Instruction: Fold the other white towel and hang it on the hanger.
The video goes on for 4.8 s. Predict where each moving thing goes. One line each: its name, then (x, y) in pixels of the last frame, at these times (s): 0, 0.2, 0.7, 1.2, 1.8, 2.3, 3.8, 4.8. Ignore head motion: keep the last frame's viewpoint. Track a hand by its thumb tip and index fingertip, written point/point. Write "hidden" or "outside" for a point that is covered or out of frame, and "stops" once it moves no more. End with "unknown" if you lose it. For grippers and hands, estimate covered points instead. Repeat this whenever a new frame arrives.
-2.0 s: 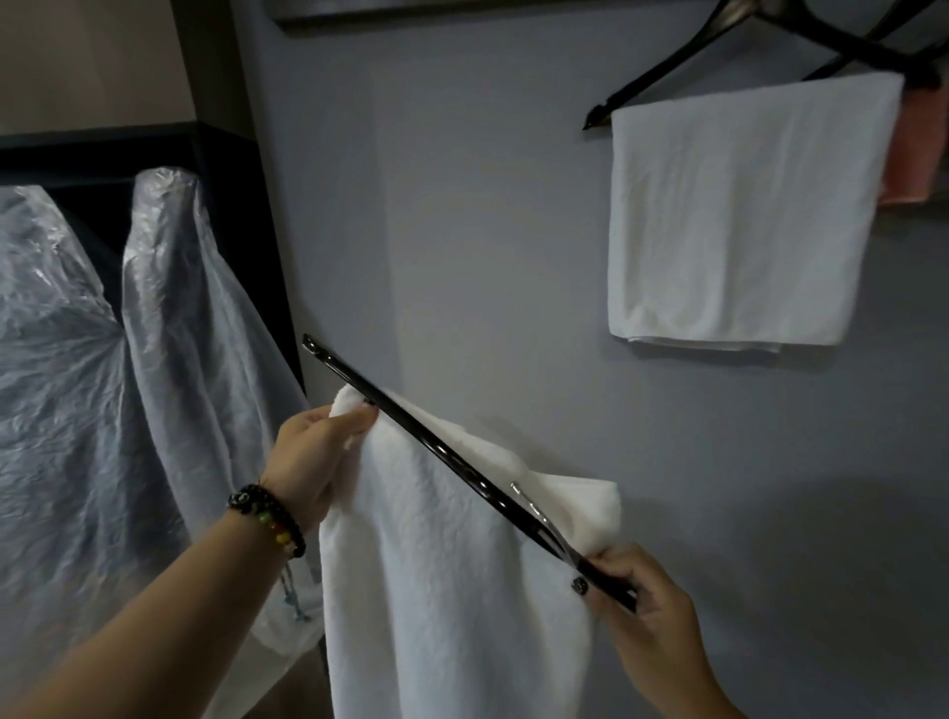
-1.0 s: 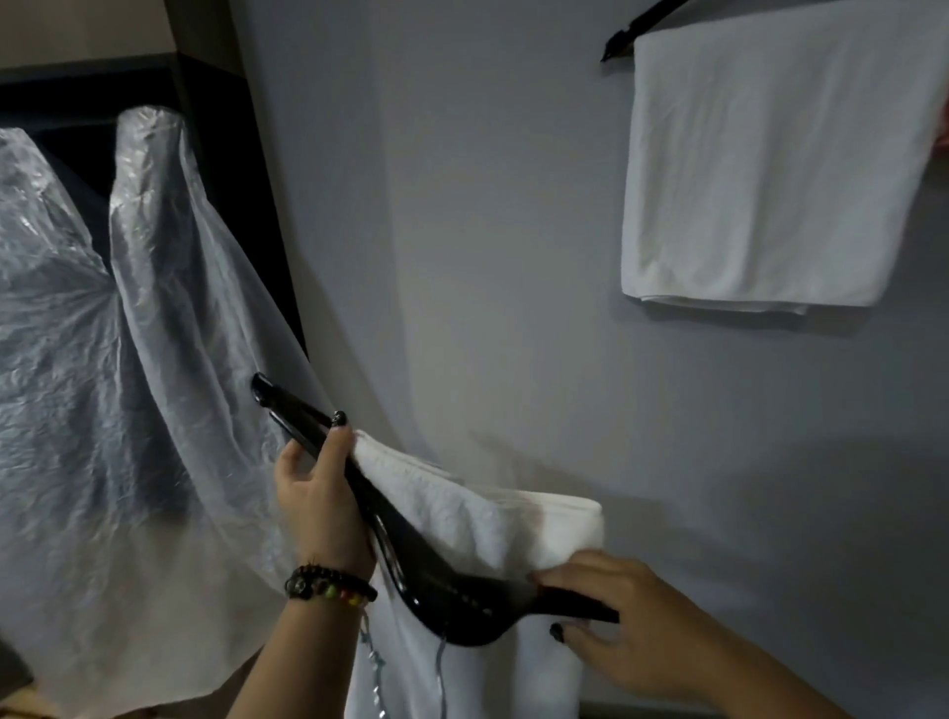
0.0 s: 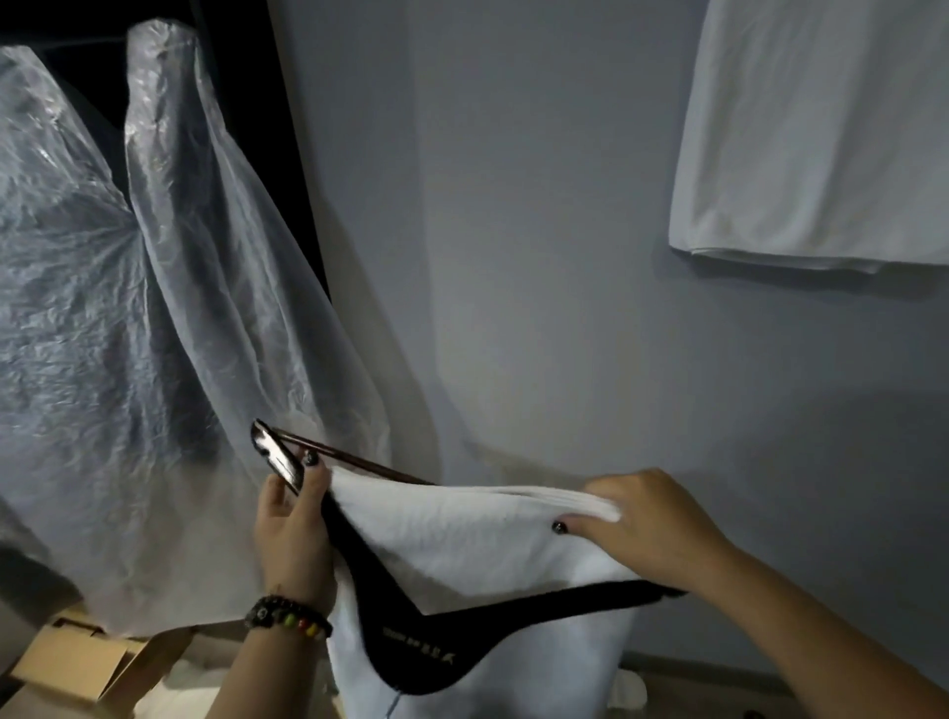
white towel: (482, 578) (501, 602) (518, 626) (519, 625) (599, 555) (623, 599) (569, 586) (517, 624)
black wooden hanger: (418, 640) (446, 667) (503, 673) (494, 686) (453, 619) (468, 503) (453, 469) (403, 533)
left hand: (317, 460)/(320, 457) (331, 504)/(342, 507) (424, 593)/(414, 607) (492, 632)/(470, 617) (454, 569)/(442, 566) (488, 458)/(480, 447) (491, 435)/(494, 425) (449, 514)/(461, 490)
right hand: (557, 521)/(604, 531) (553, 516)/(606, 522) (556, 506)/(620, 517) (537, 474)/(583, 494) (725, 429)/(784, 473) (818, 595)/(842, 642) (596, 458)/(593, 460) (622, 465)/(622, 484)

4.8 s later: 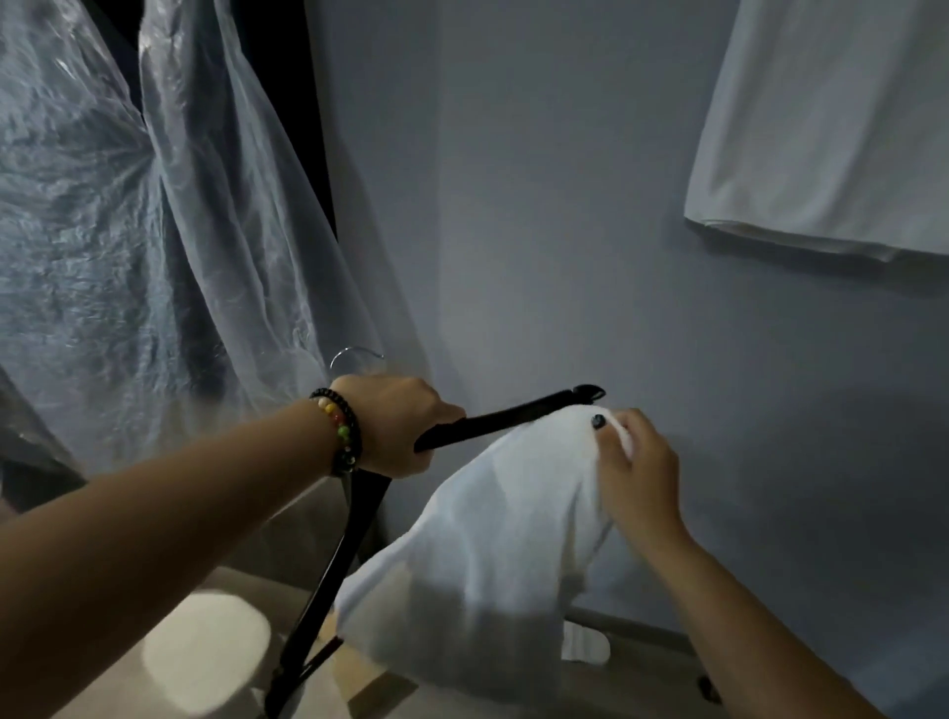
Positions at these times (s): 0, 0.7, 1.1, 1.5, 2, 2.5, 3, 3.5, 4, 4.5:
white towel: (489, 556) (477, 579) (494, 560) (513, 544) (523, 595) (494, 509) (490, 520) (535, 490) (532, 553) (523, 505)
black wooden hanger: (389, 463) (431, 417) (452, 377) (487, 341) (557, 391) (508, 326) (542, 314) (486, 292) (471, 305) (506, 256)
left hand: (434, 449)/(448, 430) (459, 430)/(453, 406) (379, 415)/(390, 392) (379, 433)/(386, 462) (390, 430)/(404, 450) (550, 537)/(527, 490) (509, 491)/(530, 467) (518, 475)/(513, 407) (538, 477)/(547, 404) (522, 459)/(529, 363)
right hand: (606, 421)/(604, 439) (493, 432)/(508, 450) (495, 428)/(538, 459) (531, 397)/(593, 438) (599, 448)/(672, 495) (536, 407)/(539, 427) (543, 366)/(540, 382) (525, 350)/(534, 382) (540, 358)/(561, 397) (570, 315)/(590, 360)

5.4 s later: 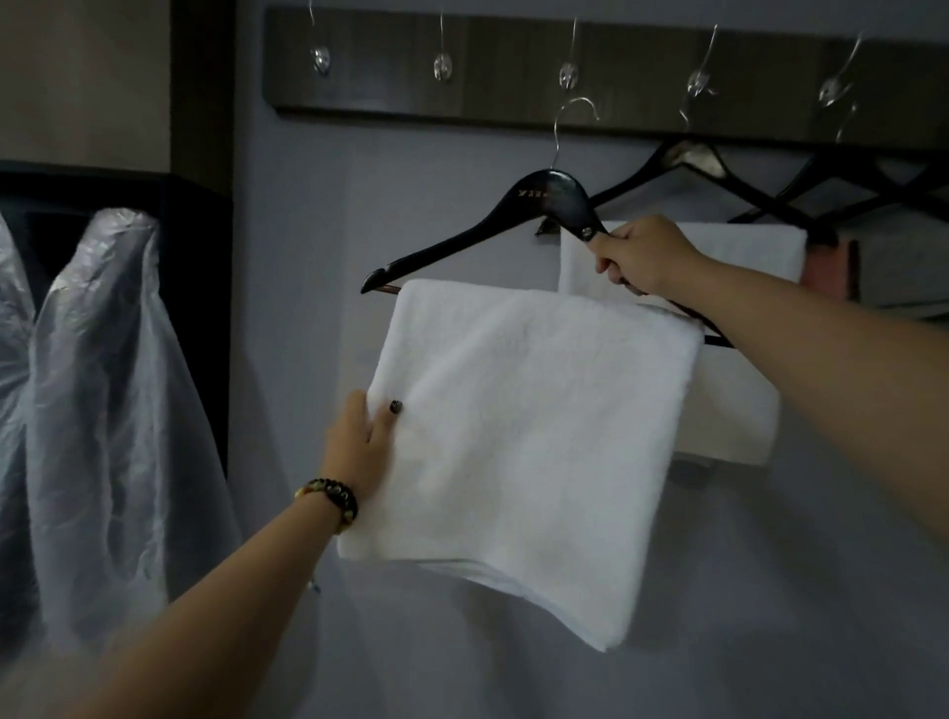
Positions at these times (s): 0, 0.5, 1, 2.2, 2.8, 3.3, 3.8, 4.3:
white towel: (519, 445) (491, 388) (424, 303) (418, 308) (409, 315) (407, 312) (420, 318) (422, 313)
black wooden hanger: (549, 196) (528, 178) (445, 102) (426, 134) stops
left hand: (393, 403)/(376, 423) (385, 370)/(378, 379) (327, 273)/(322, 282) (333, 305)/(331, 315) (321, 308)/(308, 324) (402, 241)/(390, 197) (417, 297)/(414, 249) (403, 348)/(389, 304)
right hand: (585, 234)/(598, 273) (561, 211)/(572, 242) (478, 131)/(494, 159) (498, 290)/(500, 313) (497, 309)/(506, 338) (459, 230)/(450, 201) (432, 277)/(441, 238) (432, 355)/(453, 320)

